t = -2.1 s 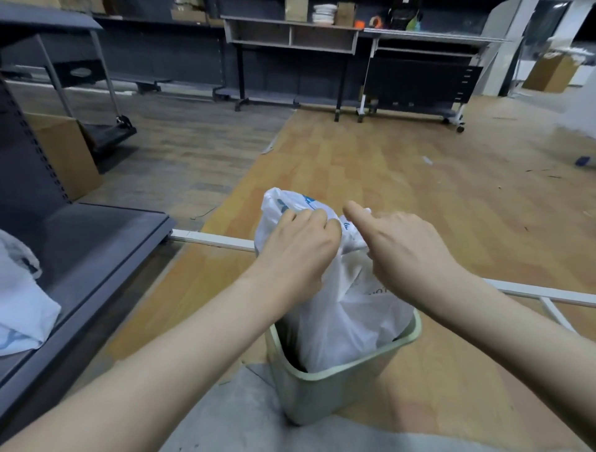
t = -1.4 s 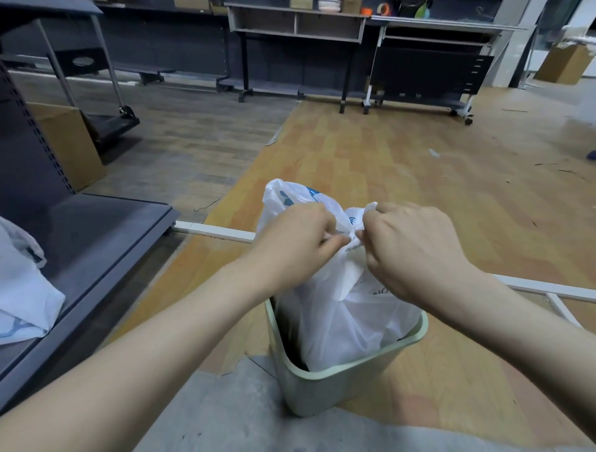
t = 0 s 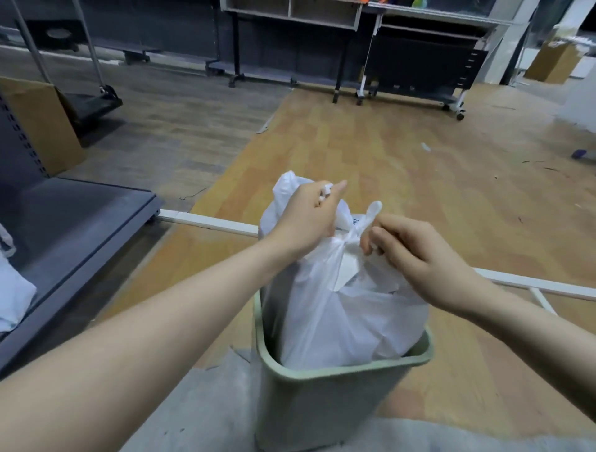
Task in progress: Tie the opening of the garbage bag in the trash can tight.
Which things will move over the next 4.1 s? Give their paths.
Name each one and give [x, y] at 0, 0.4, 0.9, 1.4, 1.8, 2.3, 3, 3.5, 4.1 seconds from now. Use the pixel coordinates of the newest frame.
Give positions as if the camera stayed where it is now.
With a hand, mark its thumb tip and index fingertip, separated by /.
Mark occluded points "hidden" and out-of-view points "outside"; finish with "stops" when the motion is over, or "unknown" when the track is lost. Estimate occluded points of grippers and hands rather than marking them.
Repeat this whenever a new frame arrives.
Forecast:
filled white garbage bag: [340, 289] [323, 303] [313, 302] [309, 300] [308, 297] [316, 300] [317, 304] [322, 295] [324, 308]
left hand: [345, 181]/[326, 205] [318, 227]/[316, 227] [318, 234]/[320, 236] [317, 239]/[310, 225] [307, 231]/[298, 210] [313, 236]/[299, 220] [319, 244]/[302, 224] [318, 245]/[304, 226] [318, 249]/[304, 230]
right hand: [366, 224]/[369, 253] [335, 224]/[322, 236] [329, 247]/[301, 256] [319, 227]/[307, 252] [319, 241]/[304, 233] [329, 239]/[321, 234] [347, 249]/[321, 252] [360, 256]/[316, 236] [333, 247]/[314, 254]

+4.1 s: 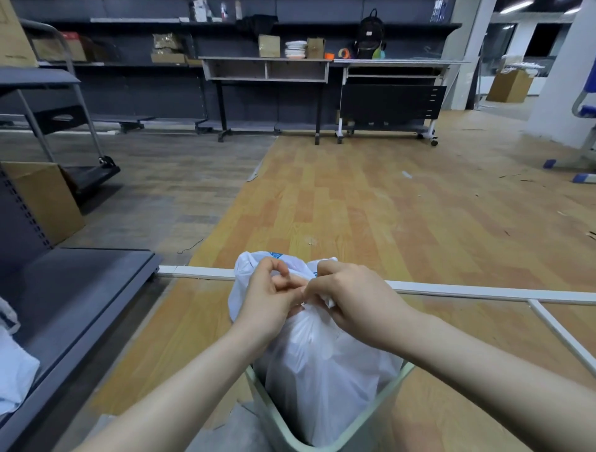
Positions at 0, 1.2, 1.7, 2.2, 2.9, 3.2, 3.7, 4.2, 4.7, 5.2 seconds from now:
filled white garbage bag: [317, 349] [307, 343] [313, 344] [315, 348] [328, 356] [325, 357] [334, 365] [325, 368] stops
left hand: [306, 292]/[290, 277] [304, 282]/[304, 278] [311, 284]/[317, 273] [318, 297]/[333, 291] [330, 311]/[333, 321] [312, 294]/[313, 312] [322, 311]/[321, 326] [346, 327]/[335, 329] [336, 321]/[328, 334] [334, 324]/[324, 336]
right hand: [317, 289]/[301, 298] [314, 283]/[319, 288] [315, 283]/[329, 288] [321, 289]/[334, 295] [339, 305]/[341, 309] [350, 315]/[369, 321] [376, 334]/[395, 345] [354, 324]/[358, 327] [348, 340]/[371, 344] [357, 341]/[369, 349]

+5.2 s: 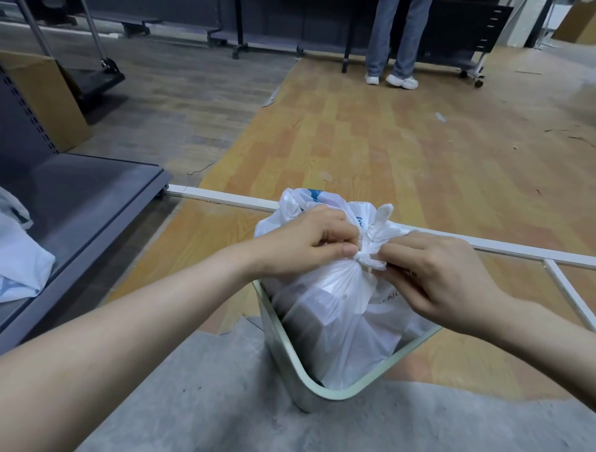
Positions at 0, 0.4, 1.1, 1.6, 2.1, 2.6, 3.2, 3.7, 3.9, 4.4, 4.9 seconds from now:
filled white garbage bag: [339, 289] [340, 288] [342, 294] [342, 281] [345, 249] [339, 243] [343, 192] [330, 171] [340, 186] [345, 174] outside
pale green trash can: [307, 380] [307, 380] [307, 380] [307, 380] [344, 331] [338, 329] [325, 302] [316, 298] [321, 308] stops
left hand: [357, 245]/[343, 257] [352, 249]/[339, 260] [346, 241]/[328, 236] [340, 409]/[323, 347] [293, 306]/[273, 302] [290, 313]/[272, 300] [286, 291]/[275, 279] [265, 291]/[258, 275] [270, 293]/[254, 278] [276, 223]/[257, 207] [286, 9]/[237, 57]
right hand: [381, 264]/[392, 274] [378, 257]/[394, 272] [377, 264]/[351, 230] [377, 263]/[367, 249] [355, 238]/[361, 223] [350, 224]/[353, 219] [361, 143]/[361, 143] [355, 97]/[352, 95] [356, 107]/[348, 102] [361, 107]/[353, 111] outside

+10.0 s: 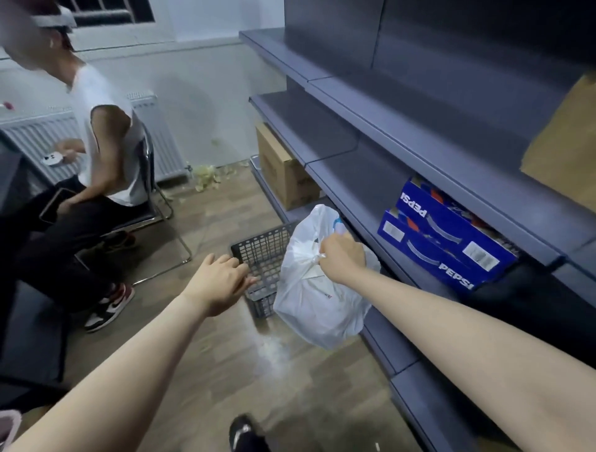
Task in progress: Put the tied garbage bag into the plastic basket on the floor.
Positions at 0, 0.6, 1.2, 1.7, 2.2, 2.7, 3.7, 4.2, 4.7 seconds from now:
filled white garbage bag: [319, 281] [276, 233] [280, 237] [281, 254] [290, 265] [298, 275] stops
left hand: [255, 279]/[233, 291] [225, 187]/[217, 192] [246, 201]/[240, 203] [246, 226]/[239, 228] unknown
right hand: [319, 254]/[326, 251] [271, 197]/[274, 201] [273, 214]/[271, 213] [273, 235]/[274, 233] unknown

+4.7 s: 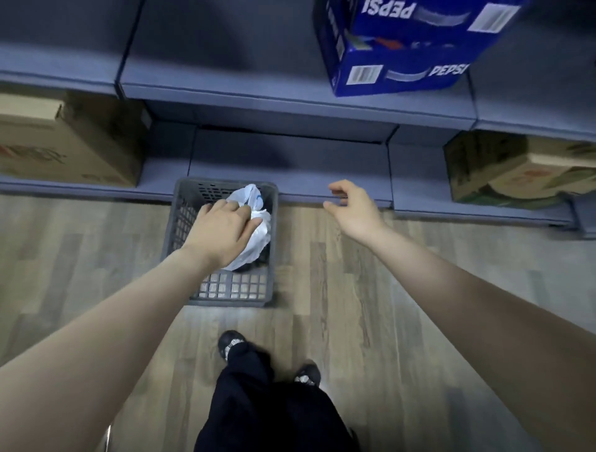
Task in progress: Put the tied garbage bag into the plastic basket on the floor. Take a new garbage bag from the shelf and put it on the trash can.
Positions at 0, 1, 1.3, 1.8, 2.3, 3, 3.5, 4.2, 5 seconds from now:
left hand: [257, 217]/[243, 222] outside outside outside outside outside outside outside outside
right hand: [324, 202]/[328, 186] outside outside outside outside outside outside outside outside

